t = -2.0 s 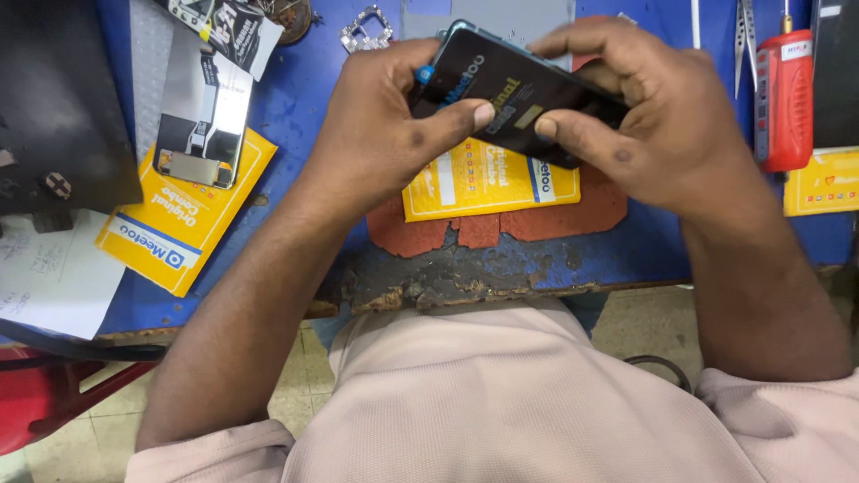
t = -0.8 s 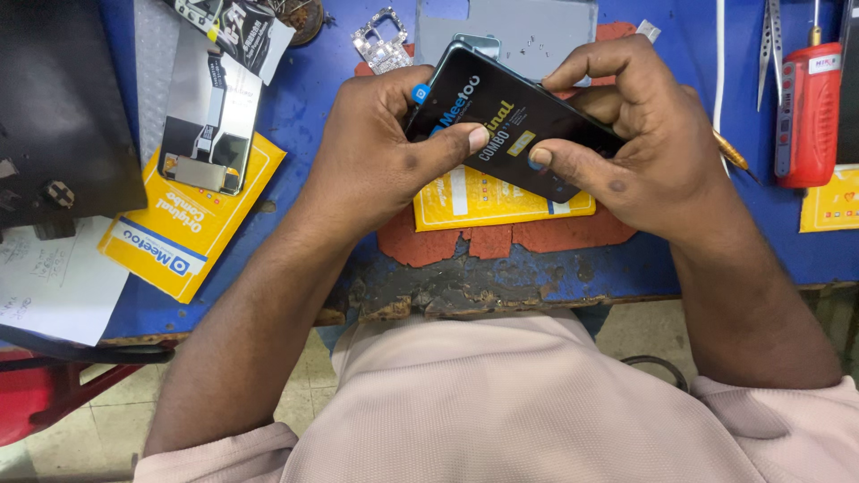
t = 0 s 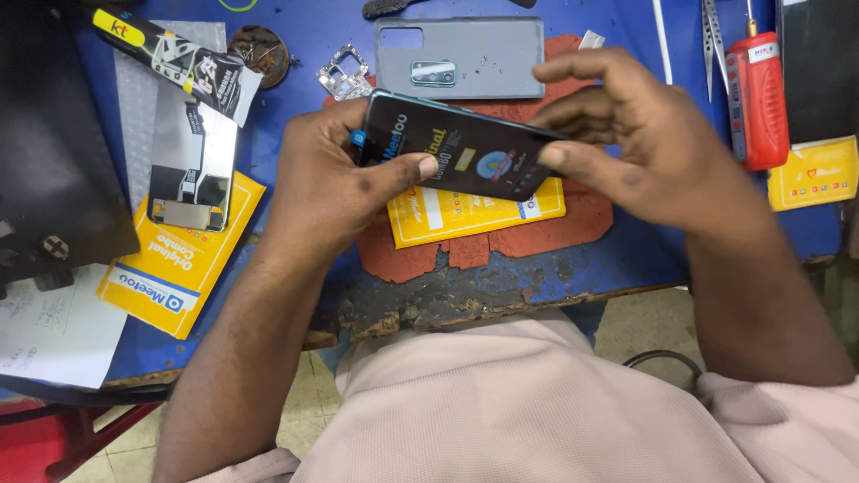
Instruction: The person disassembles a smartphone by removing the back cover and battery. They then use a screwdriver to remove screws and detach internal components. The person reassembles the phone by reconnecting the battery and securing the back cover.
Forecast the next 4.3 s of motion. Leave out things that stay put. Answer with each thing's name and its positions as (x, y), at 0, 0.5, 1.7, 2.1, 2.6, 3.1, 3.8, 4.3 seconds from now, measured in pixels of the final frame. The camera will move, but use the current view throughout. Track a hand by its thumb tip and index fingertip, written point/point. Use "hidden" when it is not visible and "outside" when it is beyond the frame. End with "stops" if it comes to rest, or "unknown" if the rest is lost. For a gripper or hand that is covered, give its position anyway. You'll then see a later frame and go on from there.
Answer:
left hand: (431, 165)/(425, 139) (425, 157)/(413, 131) (415, 153)/(398, 115) (418, 160)/(403, 121) (413, 156)/(399, 116) (420, 163)/(406, 128) (431, 168)/(424, 139) (429, 166)/(423, 140)
right hand: (551, 158)/(549, 78) (557, 178)/(562, 164) (582, 163)/(591, 142) (576, 167)/(586, 146) (579, 169)/(588, 148) (567, 174)/(577, 157) (527, 148)/(501, 90) (496, 167)/(480, 140)

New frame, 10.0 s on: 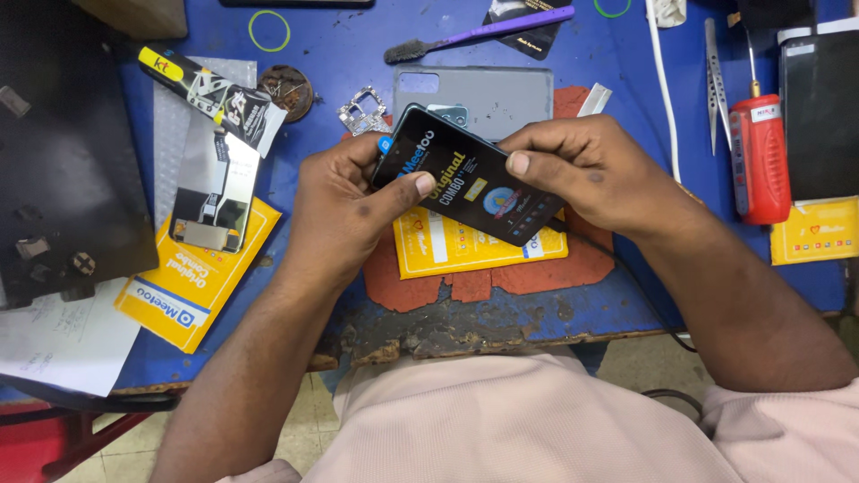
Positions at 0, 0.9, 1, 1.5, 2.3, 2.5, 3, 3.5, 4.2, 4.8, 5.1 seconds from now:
teal smartphone with open back: (470, 176) (480, 220) (483, 236) (483, 232) (486, 229) (485, 234) (482, 234) (478, 221) (476, 164) (410, 198) (418, 193)
black charging cable with orange-tipped plug: (561, 227) (561, 227) (561, 227) (561, 227) (561, 227) (561, 227) hidden hidden hidden (517, 274) (516, 277)
left hand: (429, 181)/(427, 162) (395, 258)/(410, 178) (424, 300)/(418, 196) (435, 287)/(420, 197) (440, 288)/(427, 199) (439, 298)/(440, 218) (436, 317)/(430, 209) (414, 237)/(419, 210) (474, 224)/(415, 144) (446, 224)/(391, 157) (457, 219)/(387, 155)
right hand: (519, 163)/(488, 162) (523, 274)/(496, 213) (524, 288)/(501, 224) (510, 279)/(490, 206) (510, 266)/(531, 191) (510, 290)/(510, 218) (536, 222)/(521, 204) (525, 246)/(523, 206) (513, 221)/(515, 192) (491, 277)/(506, 252) (491, 268)/(508, 267)

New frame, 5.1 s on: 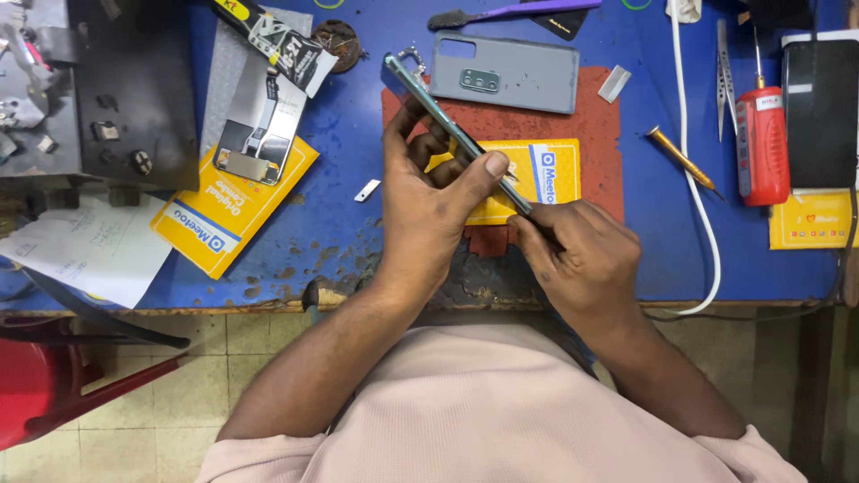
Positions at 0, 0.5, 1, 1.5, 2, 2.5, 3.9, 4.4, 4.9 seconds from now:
teal smartphone with open back: (458, 136) (399, 82) (454, 113) (472, 168) (468, 177) (463, 177) (470, 200) stops
black charging cable with orange-tipped plug: (540, 227) (557, 217) (562, 208) (546, 228) (526, 253) (563, 231) (580, 202) (590, 198) (583, 201)
black inner cover plate with charging coil sheet: hidden hidden hidden (488, 162) (491, 167) (480, 167) (496, 186) stops
left hand: (495, 157)/(430, 101) (448, 114)/(375, 60) (510, 153)/(417, 69) (446, 191)/(511, 163) (438, 195)/(508, 167) (458, 199)/(496, 176) (426, 170)/(485, 179) (430, 174)/(486, 181) (431, 178)/(489, 188)
right hand: (516, 218)/(533, 216) (549, 223)/(559, 211) (552, 226)/(557, 195) (509, 245)/(528, 187) (505, 231)/(510, 193) (524, 206)/(529, 177) (545, 224)/(518, 176) (542, 220)/(526, 183) (531, 212)/(520, 178)

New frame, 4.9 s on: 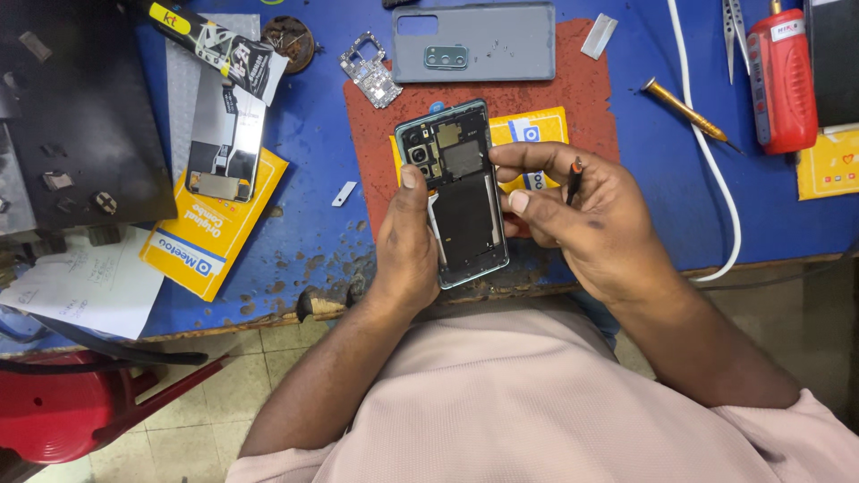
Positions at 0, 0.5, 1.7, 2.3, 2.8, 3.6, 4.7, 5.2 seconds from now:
teal smartphone with open back: (452, 193) (456, 196) (445, 206) (460, 210) (468, 210) (464, 211) hidden hidden
black charging cable with orange-tipped plug: (573, 180) (583, 170) (683, 105) (579, 201) (500, 231) (523, 253) hidden hidden
black inner cover plate with charging coil sheet: (460, 185) (465, 188) (562, 145) (558, 153) stops
left hand: (406, 174)/(475, 173) (412, 172)/(491, 177) (408, 180)/(488, 183) (477, 223)/(496, 194) (473, 233)/(484, 210) (479, 240)/(477, 190) (525, 320)/(556, 277) (543, 344)/(567, 294)
right hand: (517, 198)/(503, 161) (523, 191)/(511, 155) (596, 126)/(614, 101) (516, 192)/(524, 179) (459, 216)/(464, 197) (481, 231)/(466, 194) (512, 339)/(489, 314) (505, 330)/(486, 306)

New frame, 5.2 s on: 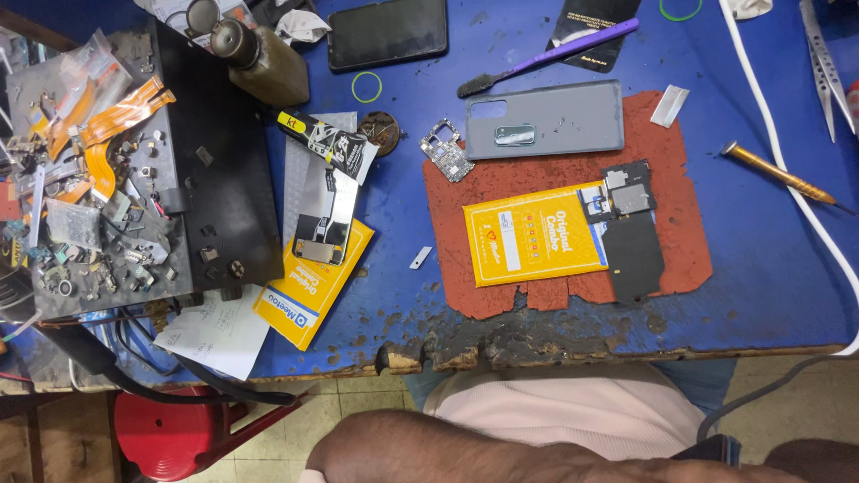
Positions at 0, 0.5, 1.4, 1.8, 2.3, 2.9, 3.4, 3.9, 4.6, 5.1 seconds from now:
teal smartphone with open back: hidden hidden (499, 299) (508, 298) (500, 301) (504, 303) (503, 305) (503, 300) (477, 294) (481, 294)
black charging cable with orange-tipped plug: hidden hidden (624, 369) (575, 363) (568, 374) (571, 381) (546, 391) (547, 370) hidden hidden
black inner cover plate with charging coil sheet: (628, 228) (628, 228) (628, 228) (628, 228) (628, 228) (628, 228) (628, 228) (628, 228) (628, 228) (614, 242)
left hand: (587, 423)/(615, 373) (607, 451)/(626, 386) (503, 304)/(535, 264) (509, 314)/(522, 269) (494, 313)/(523, 264) (512, 331)/(527, 272) (510, 342)/(526, 272) (504, 327)/(521, 265) (465, 278)/(500, 251) (472, 277)/(506, 258)
right hand: (557, 400)/(536, 374) (568, 384)/(549, 361) (564, 318)/(549, 295) (542, 319)/(506, 290) (541, 321)/(510, 288) (538, 332)/(510, 298) (532, 339)/(509, 299) (537, 328)/(499, 288) (711, 186)/(722, 136) (626, 227)/(605, 168)

